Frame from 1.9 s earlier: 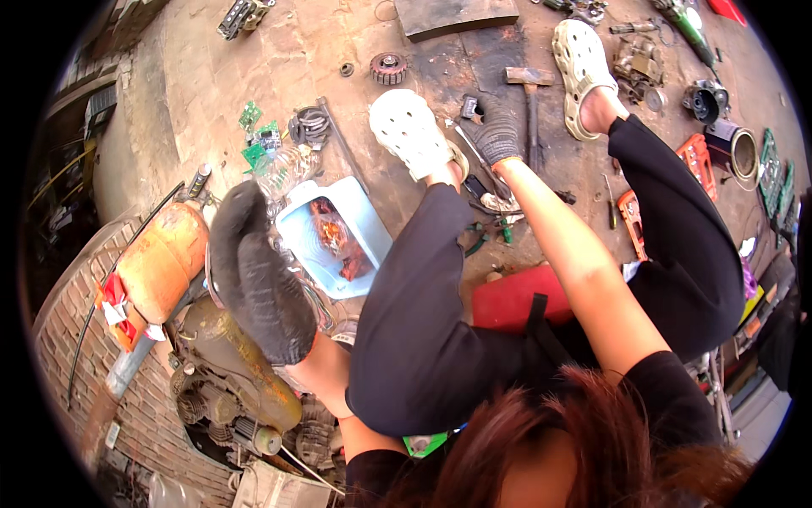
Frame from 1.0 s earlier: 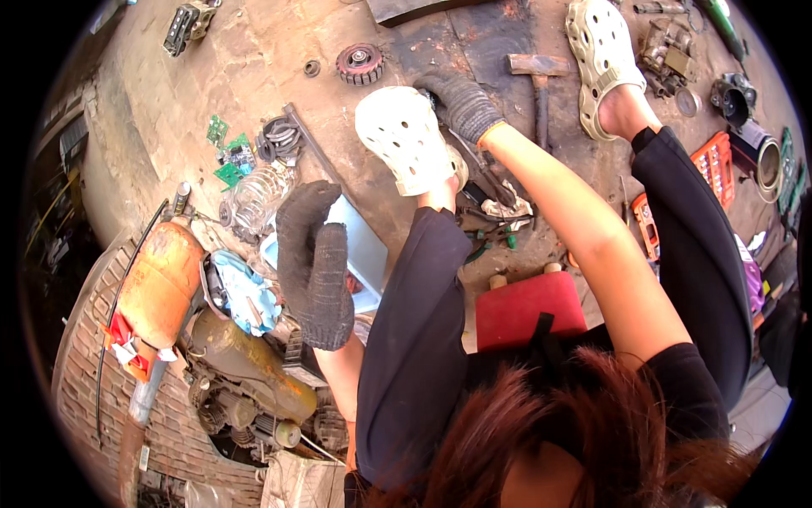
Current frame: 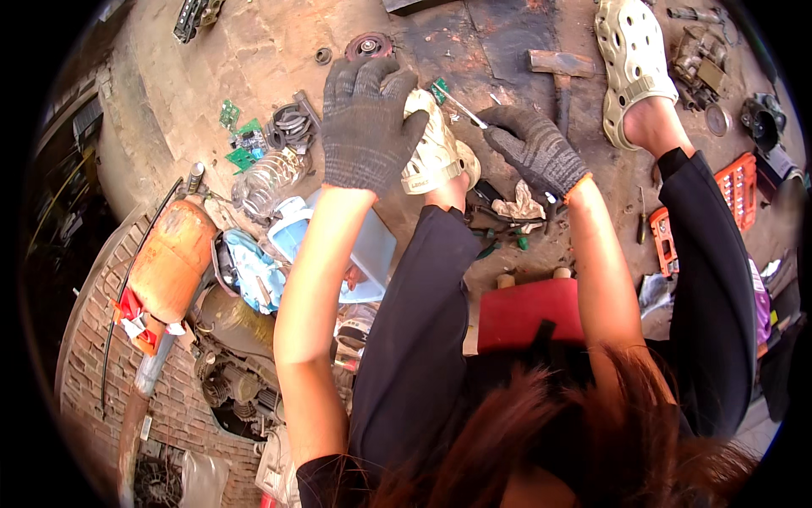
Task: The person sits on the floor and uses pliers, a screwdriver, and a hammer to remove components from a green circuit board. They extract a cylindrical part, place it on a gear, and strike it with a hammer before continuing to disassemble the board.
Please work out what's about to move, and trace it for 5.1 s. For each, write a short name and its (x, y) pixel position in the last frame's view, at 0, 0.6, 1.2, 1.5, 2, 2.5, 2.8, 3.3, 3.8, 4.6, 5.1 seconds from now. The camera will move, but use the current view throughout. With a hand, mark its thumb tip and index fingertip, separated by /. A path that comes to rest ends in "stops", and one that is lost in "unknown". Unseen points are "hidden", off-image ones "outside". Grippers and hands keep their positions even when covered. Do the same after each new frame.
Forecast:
long screwdriver with brown wooden handle: (486, 127) (499, 145) (473, 135) (475, 136) (475, 135) (472, 135) (469, 134) (469, 135) (391, 206) (246, 364) (313, 415)
rusty hammer with dark handle: (562, 97) (562, 97) (562, 97) (562, 97) (562, 97) (562, 97) (562, 97) (562, 97) (565, 98) (647, 116) hidden
left hand: (418, 111)/(412, 76) (508, 208)/(533, 196) (519, 194)/(525, 165) (526, 184)/(532, 167) (506, 180)/(526, 159) (506, 179)/(520, 161) (499, 182)/(515, 163) (500, 186)/(514, 163) (496, 182)/(506, 162) (247, 348)/(225, 345) (304, 406)/(292, 403)
right hand: (490, 133)/(484, 112) (512, 128)/(512, 110) (476, 110)/(454, 109) (477, 124)/(458, 109) (468, 134)/(449, 124) (460, 128)/(453, 128) (452, 115)/(452, 130) (453, 117)/(453, 129) (545, 121)/(574, 112) (597, 56)/(597, 61) unknown

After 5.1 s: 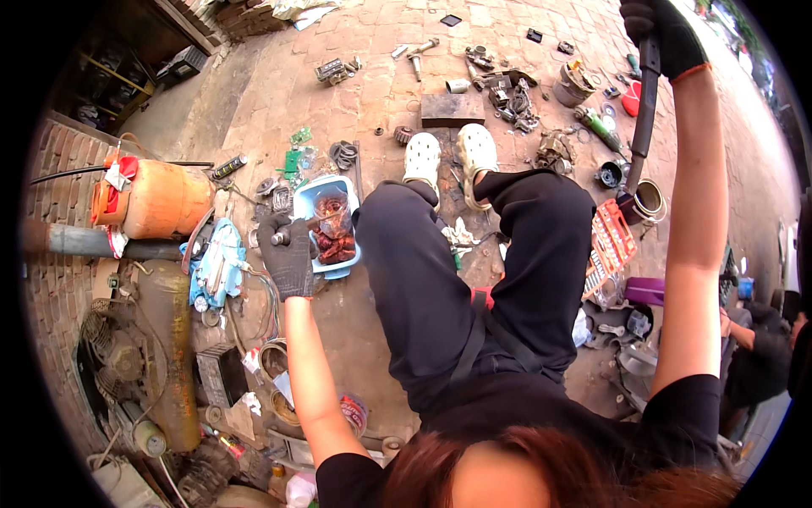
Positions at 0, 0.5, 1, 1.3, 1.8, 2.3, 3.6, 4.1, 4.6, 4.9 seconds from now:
long screwdriver with brown wooden handle: (304, 226) (307, 202) (371, 168) (399, 172) (409, 147) hidden (396, 129) (385, 163) (397, 148) (382, 135)
rusty hammer with dark handle: (650, 76) (607, 124) (520, 202) (524, 203) (517, 204) (517, 205) (524, 216) (520, 223) hidden hidden
left hand: (300, 220)/(287, 219) (302, 194)/(291, 194) (420, 152)/(415, 153) (431, 155)/(425, 156) (422, 142)/(409, 146) (413, 156)/(404, 159) (408, 108)/(408, 111) (420, 163)/(418, 161) (417, 141)/(421, 146) (400, 122)/(396, 127)
right hand: outside (595, 130)/(599, 138) (515, 214)/(526, 213) (521, 218)/(528, 213) (515, 219)/(513, 204) (515, 221)/(512, 203) (519, 228)/(531, 230) (509, 235)/(521, 242) (448, 150)/(448, 126) (422, 154)/(431, 154)

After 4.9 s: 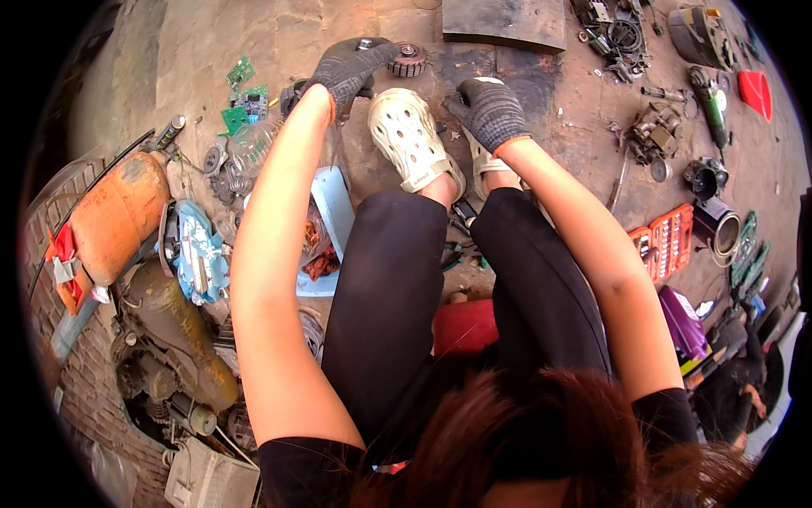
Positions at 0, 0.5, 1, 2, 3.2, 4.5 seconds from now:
long screwdriver with brown wooden handle: (365, 76) (372, 105) (376, 105) (428, 125) (414, 110) (401, 114)
rusty hammer with dark handle: hidden hidden hidden (539, 204) (549, 204) (593, 185)
left hand: (400, 49)/(394, 50) (387, 66)/(391, 70) (383, 71)/(382, 54) (442, 132)/(428, 110) (440, 109)/(425, 94) (431, 103)/(420, 99)
right hand: (446, 100)/(462, 93) (445, 97)/(459, 80) (486, 103)/(496, 79) (542, 228)/(556, 214) (539, 221)/(538, 227) (587, 201)/(580, 197)

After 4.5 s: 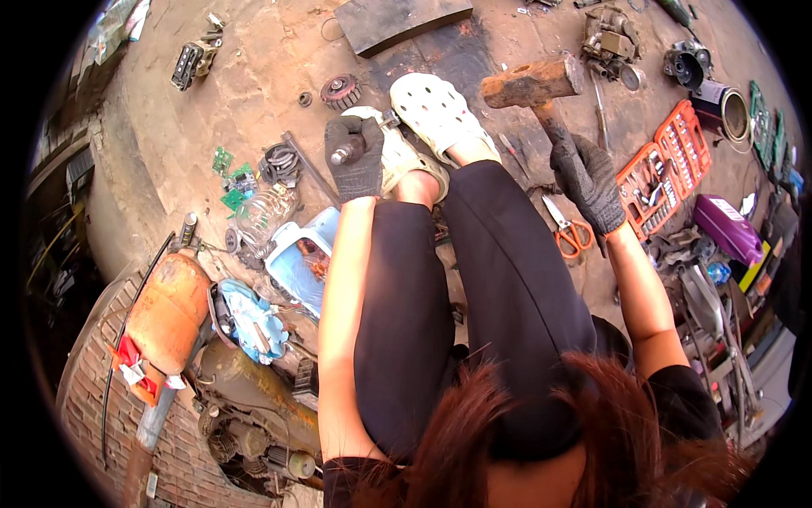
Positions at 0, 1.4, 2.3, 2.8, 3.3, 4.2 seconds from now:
long screwdriver with brown wooden handle: (354, 146) (404, 99) (353, 133) (352, 137) (357, 134) (343, 106)
rusty hammer with dark handle: (556, 130) (547, 127) (524, 62) (527, 108) (528, 119) (508, 120)
left hand: (375, 124)/(364, 126) (417, 99)/(398, 90) (373, 110)/(363, 117) (374, 117)/(362, 123) (379, 110)/(367, 119) (368, 91)/(359, 96)
right hand: (554, 149)/(552, 147) (507, 148)/(532, 122) (502, 99)/(514, 90) (528, 133)/(540, 124) (533, 144)/(545, 135) (513, 146)/(529, 140)

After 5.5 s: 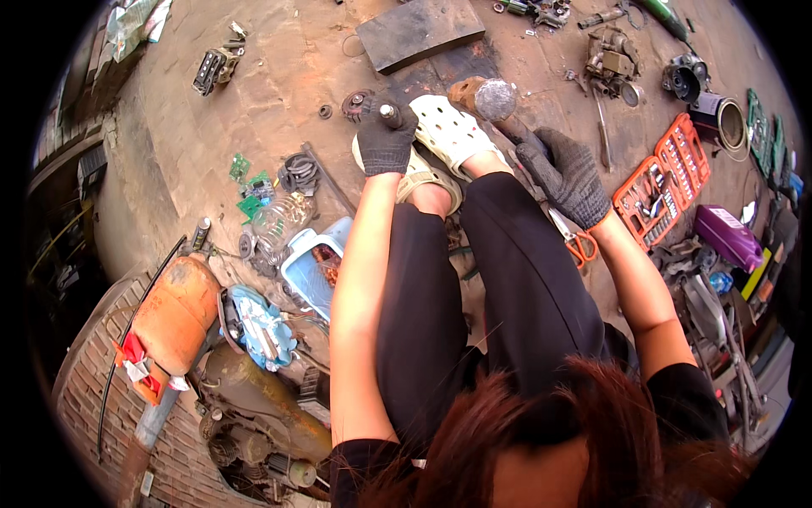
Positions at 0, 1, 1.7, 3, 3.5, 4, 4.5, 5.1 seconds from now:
small green circuit board with black connector housing: (407, 132) (407, 132) (407, 132) (407, 132) (407, 132) (407, 132) (407, 132) (413, 172)
long screwdriver with brown wooden handle: (391, 117) (383, 124) (373, 128) (399, 112) (359, 146) (418, 113) (369, 133) (365, 190)
rusty hammer with dark handle: (513, 127) (506, 130) (505, 130) (530, 94) (554, 115) (550, 143) (524, 142) (524, 142)
left hand: (405, 109)/(392, 108) (403, 112)/(392, 115) (393, 115)/(384, 121) (410, 106)/(400, 103) (375, 127)/(370, 133) (420, 123)/(413, 99) (393, 137)/(374, 119) (424, 213)/(381, 149)
right hand: (517, 151)/(531, 146) (514, 153)/(526, 146) (515, 153)/(526, 146) (524, 126)/(528, 133) (551, 137)/(556, 152) (558, 160)/(566, 153) (520, 142)/(524, 119) (433, 196)/(404, 133)

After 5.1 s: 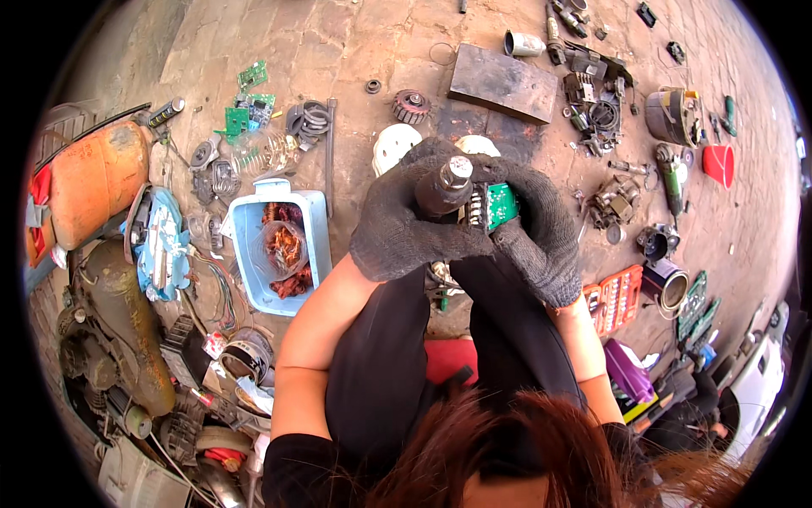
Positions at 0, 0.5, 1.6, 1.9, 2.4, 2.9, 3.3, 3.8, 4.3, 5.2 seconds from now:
small green circuit board with black connector housing: (494, 206) (483, 204) (495, 204) (496, 203) (483, 199) (475, 195) (453, 179) (434, 164) (435, 164) (239, 321)
long screwdriver with brown wooden handle: (440, 190) (442, 192) (440, 200) (437, 196) (433, 186) (435, 180) (463, 203) (559, 174) (568, 192) (560, 175)
left hand: (486, 245)/(481, 168) (479, 249)/(472, 165) (481, 243)/(484, 167) (480, 239)/(480, 167) (477, 235)/(461, 163) (481, 227)/(463, 166) (469, 215)/(475, 167) (443, 183)/(436, 142) (437, 179)/(433, 146) (236, 356)/(278, 269)
right hand: (486, 233)/(498, 168) (481, 231)/(483, 170) (483, 236)/(504, 167) (481, 236)/(506, 167) (479, 230)/(491, 169) (481, 224)/(483, 168) (494, 226)/(512, 153) (644, 189)/(636, 188) (587, 185)/(595, 193) (485, 213)/(487, 205)

